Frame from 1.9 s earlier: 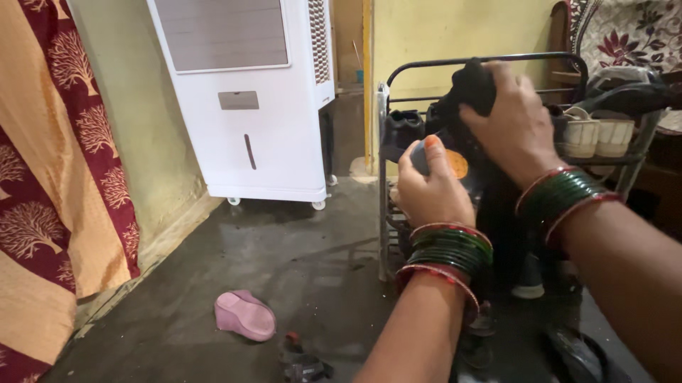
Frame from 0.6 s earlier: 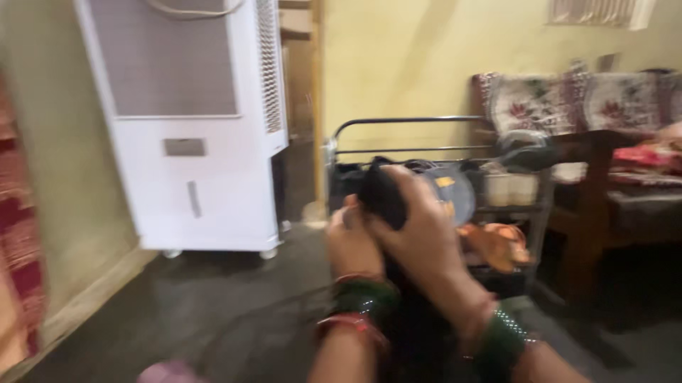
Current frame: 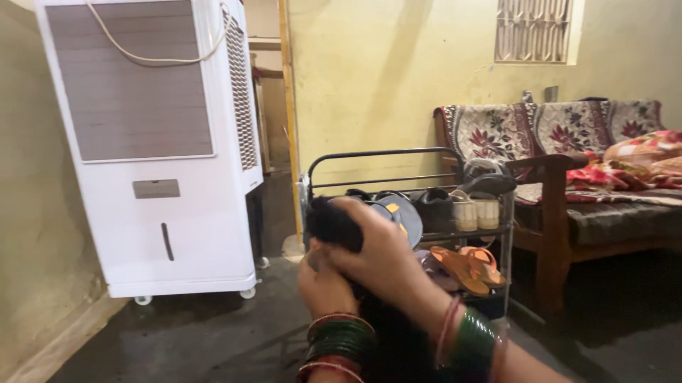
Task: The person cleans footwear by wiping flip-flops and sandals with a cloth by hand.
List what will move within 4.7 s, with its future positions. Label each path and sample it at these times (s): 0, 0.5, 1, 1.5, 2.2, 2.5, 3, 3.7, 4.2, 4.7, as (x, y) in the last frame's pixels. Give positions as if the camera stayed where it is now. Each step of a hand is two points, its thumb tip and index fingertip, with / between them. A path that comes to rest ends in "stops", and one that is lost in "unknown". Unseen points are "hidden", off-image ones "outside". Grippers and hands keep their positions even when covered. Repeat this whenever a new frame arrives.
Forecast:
navy flip-flop with orange accents: (392, 221) (355, 252) (373, 209) (369, 211) (335, 263) (338, 264) (375, 206) (349, 230) (355, 275) (347, 242)
black cloth: (346, 239) (382, 253) (323, 242) (318, 231) (343, 240) (342, 237) (318, 244) (393, 253) (353, 237) (365, 216)
left hand: (316, 237)/(326, 241) (321, 235)/(322, 238) (294, 244)/(314, 232) (296, 240)/(310, 237) (304, 238)/(308, 241) (303, 240)/(305, 240) (296, 237)/(308, 237) (306, 236)/(309, 230) (360, 273)/(359, 257) (362, 261)/(336, 240)
right hand: (336, 240)/(344, 197) (349, 213)/(359, 170) (311, 248)/(313, 195) (313, 242)/(317, 193) (331, 233)/(340, 185) (333, 240)/(331, 189) (317, 254)/(316, 199) (392, 199)/(394, 187) (349, 246)/(352, 199) (360, 229)/(370, 186)

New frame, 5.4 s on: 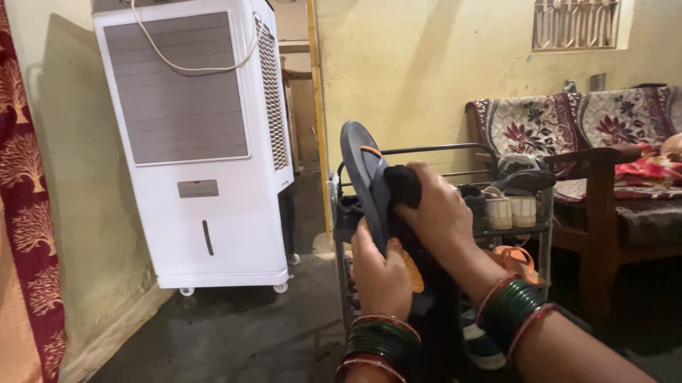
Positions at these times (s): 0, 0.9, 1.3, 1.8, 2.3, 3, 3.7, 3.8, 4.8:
navy flip-flop with orange accents: (379, 211) (350, 132) (345, 190) (337, 212) (343, 179) (361, 204) (352, 212) (351, 212) (375, 202)
black cloth: (418, 245) (370, 223) (399, 230) (415, 232) (399, 261) (396, 280) (399, 300) (395, 305) (422, 337)
left hand: (392, 239)/(367, 214) (367, 235)/(341, 210) (361, 225)/(331, 202) (336, 229)/(331, 220) (354, 233)/(339, 195) (358, 231)/(355, 216) (338, 220)/(326, 215) (340, 218)/(322, 214) (405, 227)/(367, 221)
right hand: (396, 210)/(408, 170) (357, 200)/(370, 146) (394, 183)/(417, 144) (410, 169)/(427, 145) (378, 229)/(373, 192) (391, 262)/(364, 222) (403, 277)/(378, 227) (400, 286)/(377, 230) (410, 298)/(386, 227)

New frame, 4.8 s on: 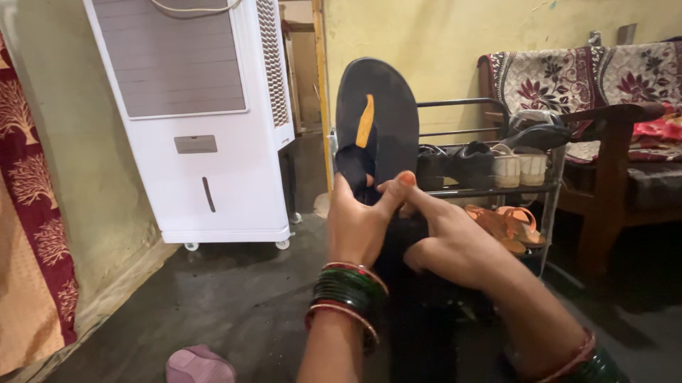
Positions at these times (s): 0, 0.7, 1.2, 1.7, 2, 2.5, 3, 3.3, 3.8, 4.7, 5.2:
navy flip-flop with orange accents: (378, 154) (353, 159) (356, 133) (347, 135) (342, 132) (364, 127) (391, 127) (392, 133) (412, 143) (418, 148) (431, 113)
black cloth: (426, 298) (453, 189) (396, 223) (398, 206) (395, 193) (399, 218) (425, 202) (439, 197) (422, 231) (427, 242) (435, 182)
left hand: (411, 180)/(369, 177) (351, 166)/(337, 169) (358, 172)/(352, 173) (359, 171)/(346, 169) (355, 169)/(342, 167) (360, 171)/(346, 171) (389, 177)/(373, 173) (402, 182)/(385, 180) (394, 186)/(381, 181) (404, 194)/(390, 191) (398, 191)/(388, 178)
right hand: (414, 257)/(389, 182) (499, 98)/(495, 38) (401, 199)/(384, 154) (385, 142)/(380, 102) (392, 118)/(388, 78) (403, 201)/(391, 159) (438, 123)/(429, 81) (446, 117)/(443, 75) (430, 219)/(426, 175) (436, 232)/(433, 188) (456, 136)/(455, 88)

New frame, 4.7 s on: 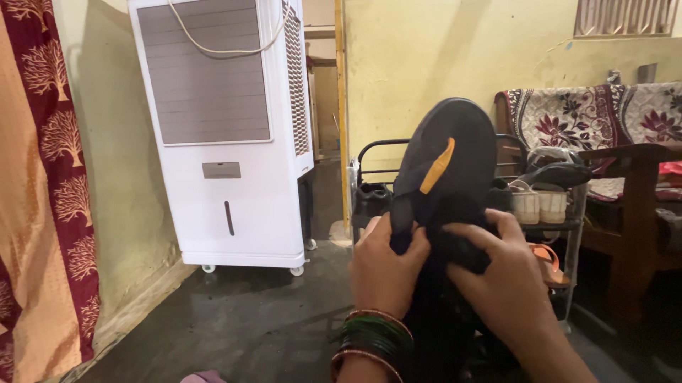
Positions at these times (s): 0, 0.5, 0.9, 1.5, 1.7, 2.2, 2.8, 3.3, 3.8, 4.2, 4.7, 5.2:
navy flip-flop with orange accents: (439, 186) (452, 154) (462, 128) (459, 141) (397, 196) (399, 174) (377, 191) (392, 187) (393, 145) (398, 178) (391, 190) (419, 181)
black cloth: (445, 277) (455, 221) (435, 246) (430, 262) (437, 235) (442, 226) (400, 287) (419, 292) (418, 226) (425, 293) (431, 313) (460, 297)
left hand: (424, 230)/(411, 225) (418, 225)/(409, 212) (402, 229)/(405, 215) (394, 229)/(399, 210) (400, 230)/(401, 212) (408, 220)/(392, 209) (373, 210)/(358, 216) (369, 201)/(375, 198) (389, 191)/(381, 188) (379, 193)/(379, 196) (371, 194)/(378, 198) (405, 197)/(408, 192)
right hand: (455, 268)/(452, 225) (476, 179)/(475, 136) (450, 212)/(434, 179) (429, 214)/(413, 196) (436, 174)/(421, 152) (453, 149)/(450, 123) (410, 288)/(401, 254) (407, 305)/(400, 247) (416, 225)/(415, 175) (418, 302)/(412, 248) (438, 325)/(425, 277) (456, 310)/(445, 262)

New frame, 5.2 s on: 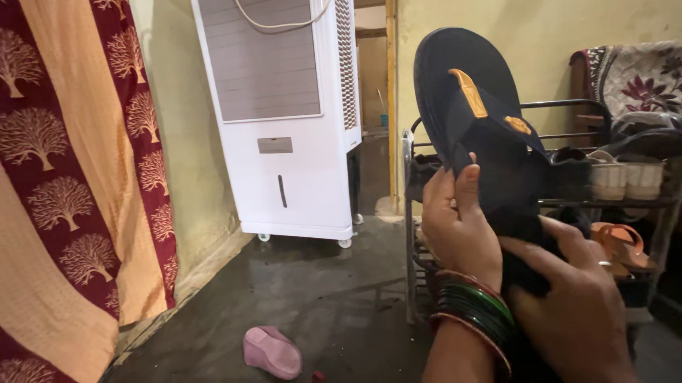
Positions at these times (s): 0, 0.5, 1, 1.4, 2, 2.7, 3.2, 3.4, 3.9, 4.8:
navy flip-flop with orange accents: (485, 149) (479, 150) (456, 153) (455, 147) (471, 150) (476, 145) (470, 147) (470, 150) (476, 150) (484, 150)
black cloth: (522, 271) (517, 271) (505, 270) (507, 277) (508, 274) (507, 272) (510, 282) (513, 279) stops
left hand: (469, 165)/(470, 161) (458, 166)/(461, 160) (434, 169)/(441, 162) (424, 168)/(432, 158) (451, 165)/(457, 161) (452, 165)/(456, 160) (449, 165)/(454, 163) (447, 166)/(452, 160) (448, 168)/(453, 162) (457, 169)/(462, 163)
right hand: (517, 285)/(507, 235) (507, 293)/(497, 243) (494, 294)/(488, 251) (506, 293)/(493, 243) (506, 294)/(485, 244) (508, 298)/(493, 248) (518, 295)/(499, 242) (522, 295)/(505, 242) (501, 298)/(491, 251) (505, 300)/(492, 248)

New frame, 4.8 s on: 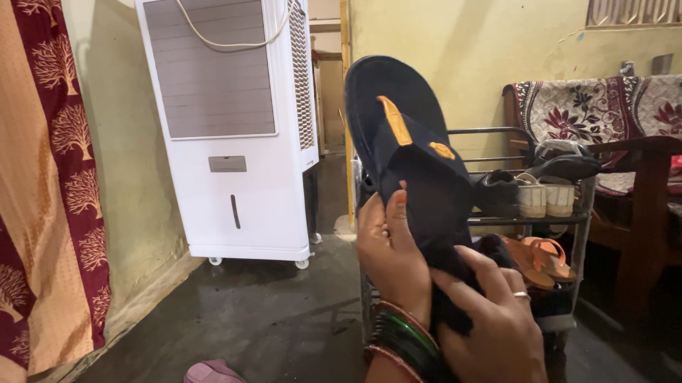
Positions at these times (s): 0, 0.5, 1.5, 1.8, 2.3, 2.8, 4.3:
black cloth: (453, 293) (453, 294) (453, 296) (457, 297) (465, 300) (469, 302) (472, 299)
left hand: (397, 193)/(403, 187) (400, 195)/(404, 191) (402, 200)/(404, 191) (398, 199)/(401, 195) (408, 199)/(411, 193) (410, 200)/(409, 192) (403, 198)/(406, 191)
right hand: (447, 317)/(433, 266) (444, 316)/(435, 267) (454, 307)/(441, 254) (468, 300)/(454, 246) (473, 304)/(458, 249) (479, 299)/(466, 245) (486, 294)/(470, 238)

